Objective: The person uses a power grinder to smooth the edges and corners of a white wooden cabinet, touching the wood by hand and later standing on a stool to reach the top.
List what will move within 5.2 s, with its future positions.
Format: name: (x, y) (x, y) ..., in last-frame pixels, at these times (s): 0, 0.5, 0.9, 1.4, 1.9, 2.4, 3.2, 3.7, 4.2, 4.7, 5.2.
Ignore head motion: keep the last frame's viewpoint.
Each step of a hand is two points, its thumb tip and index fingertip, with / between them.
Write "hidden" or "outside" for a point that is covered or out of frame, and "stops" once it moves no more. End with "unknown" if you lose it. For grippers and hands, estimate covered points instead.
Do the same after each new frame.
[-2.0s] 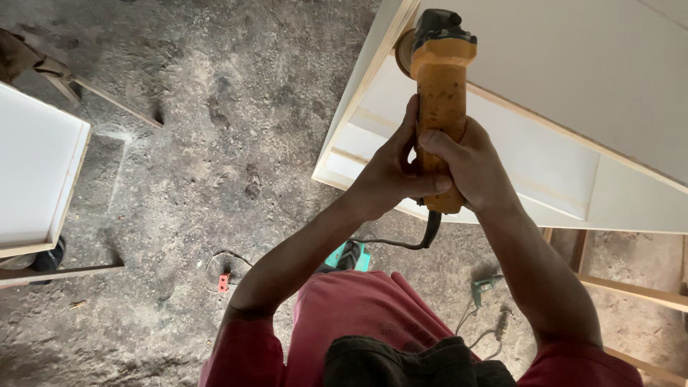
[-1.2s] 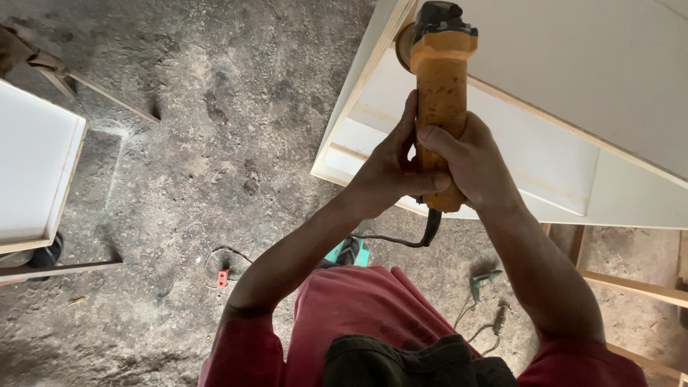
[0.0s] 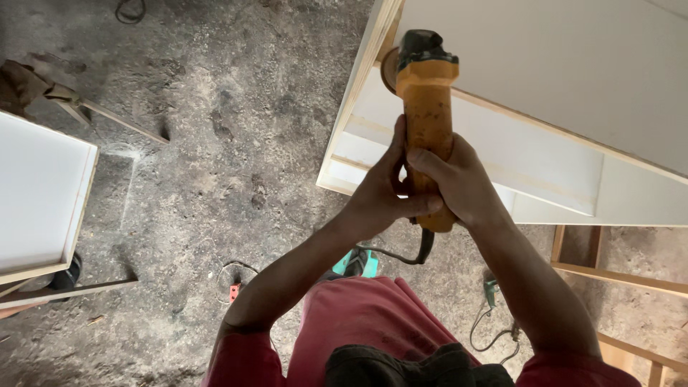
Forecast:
orange angle grinder: (428, 121) (418, 116) (431, 126) (437, 120) (428, 116) (426, 111) (445, 109) (450, 108) (459, 101) (443, 112) (444, 132)
left hand: (438, 202)/(403, 117) (430, 198)/(394, 111) (442, 210)/(404, 120) (448, 203)/(411, 114) (443, 193)/(407, 108) (441, 189)/(405, 106) (457, 181)/(424, 97) (462, 179)/(429, 97) (469, 172)/(434, 92) (457, 186)/(421, 103) (451, 209)/(418, 129)
right hand: (415, 154)/(412, 146) (405, 149)/(404, 144) (417, 160)/(415, 152) (422, 154)/(420, 148) (416, 145)/(412, 140) (415, 142)/(411, 136) (432, 134)/(427, 131) (439, 131)/(431, 128) (447, 126)/(439, 121) (433, 139)/(428, 135) (434, 164)/(427, 156)

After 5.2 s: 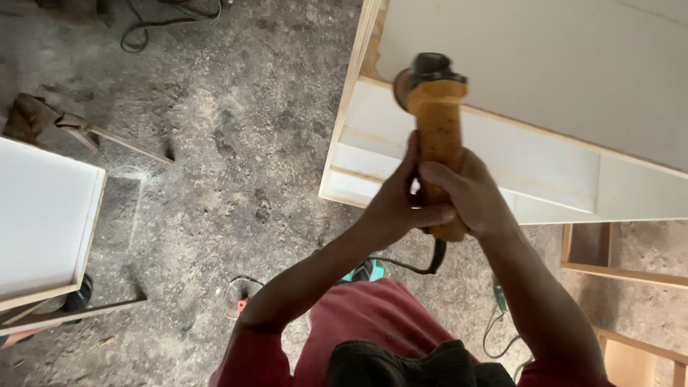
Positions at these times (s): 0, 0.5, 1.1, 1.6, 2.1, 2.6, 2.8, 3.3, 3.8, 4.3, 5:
orange angle grinder: (439, 138) (559, 193) (571, 196) (563, 186) (515, 161) (443, 157) (432, 153) (426, 144) (424, 150) (489, 184) (430, 168)
left hand: (448, 214)/(414, 136) (403, 83)/(373, 30) (370, 78)/(359, 15) (371, 81)/(359, 17) (451, 219)/(443, 144) (449, 246)/(413, 152) (447, 238)/(405, 144) (441, 228)/(397, 137) (442, 234)/(401, 144) (495, 268)/(460, 172) (443, 252)/(400, 164)
right hand: (430, 169)/(424, 162) (530, 228)/(527, 205) (544, 227)/(540, 204) (537, 221)/(532, 197) (497, 196)/(488, 181) (428, 190)/(427, 171) (419, 185)/(417, 168) (412, 176)/(408, 165) (412, 181)/(410, 168) (471, 210)/(463, 196) (415, 197)/(417, 181)

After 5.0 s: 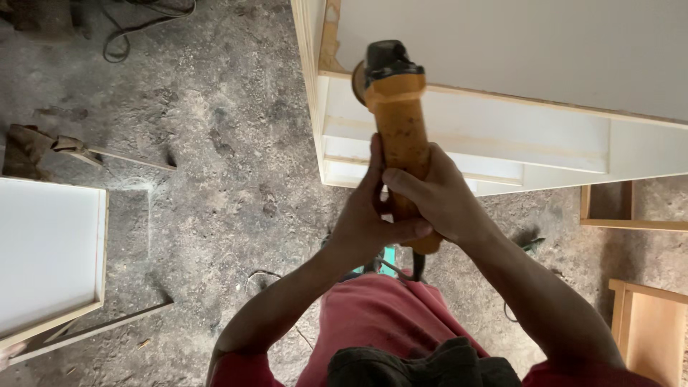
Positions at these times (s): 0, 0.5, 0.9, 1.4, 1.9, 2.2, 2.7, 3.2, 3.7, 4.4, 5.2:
orange angle grinder: (402, 138) (407, 136) (406, 139) (398, 142) (493, 157) (460, 152) (442, 153) (527, 181) (505, 172) (529, 175) (576, 187)
left hand: (425, 228)/(372, 138) (430, 227)/(381, 134) (430, 232)/(380, 137) (426, 233)/(376, 141) (506, 248)/(461, 147) (475, 246)/(427, 149) (461, 246)/(413, 150) (533, 275)/(491, 168) (528, 269)/(475, 163) (550, 275)/(499, 168) (588, 276)/(541, 171)
right hand: (388, 172)/(392, 154) (393, 171)/(391, 156) (392, 176)/(391, 164) (389, 180)/(388, 166) (471, 190)/(464, 182) (443, 190)/(437, 178) (427, 191)/(434, 173) (503, 210)/(494, 199) (489, 209)/(484, 197) (512, 212)/(505, 198) (553, 214)/(538, 202)

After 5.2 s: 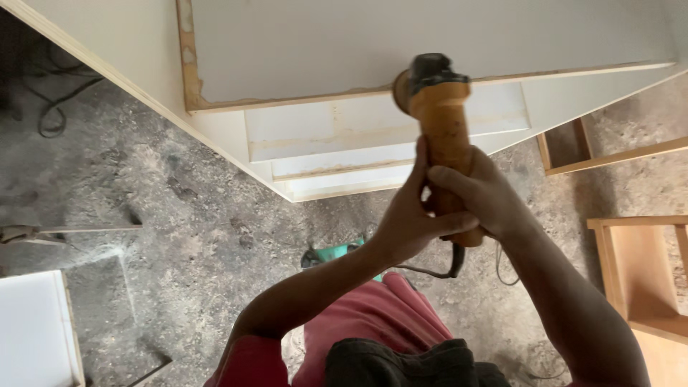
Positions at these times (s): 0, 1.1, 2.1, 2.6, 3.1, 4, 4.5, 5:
orange angle grinder: (444, 141) (520, 223) (514, 226) (507, 210) (426, 182) (376, 174) (362, 170) (290, 177)
left hand: (472, 218)/(417, 136) (490, 302)/(513, 244) (364, 153)/(352, 114) (335, 128)/(319, 89) (394, 263)/(399, 242) (393, 272)/(346, 191) (390, 251)/(340, 170) (329, 249)/(272, 183)
right hand: (433, 172)/(427, 164) (506, 234)/(496, 226) (502, 243)/(490, 230) (487, 241)/(481, 212) (414, 218)/(410, 193) (368, 211)/(370, 189) (355, 203)/(355, 181) (286, 210)/(293, 189)

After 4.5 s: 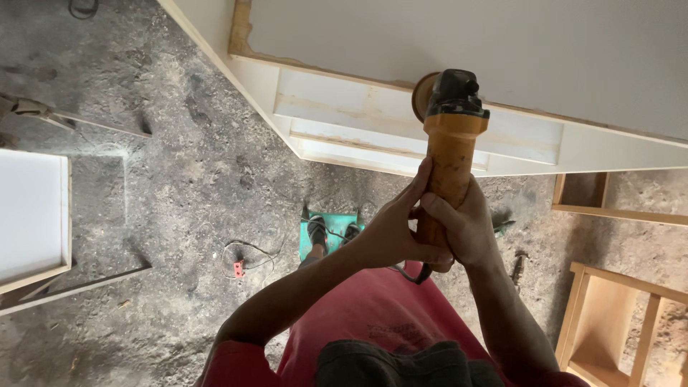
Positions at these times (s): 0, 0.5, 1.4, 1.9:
orange angle grinder: (448, 163) (371, 142) (406, 155) (446, 173)
left hand: (445, 257)/(422, 154) (385, 232)/(346, 139) (412, 239)/(380, 146) (448, 258)/(418, 161)
right hand: (428, 196)/(431, 171) (357, 175)/(365, 153) (387, 181)/(388, 167) (427, 199)/(430, 181)

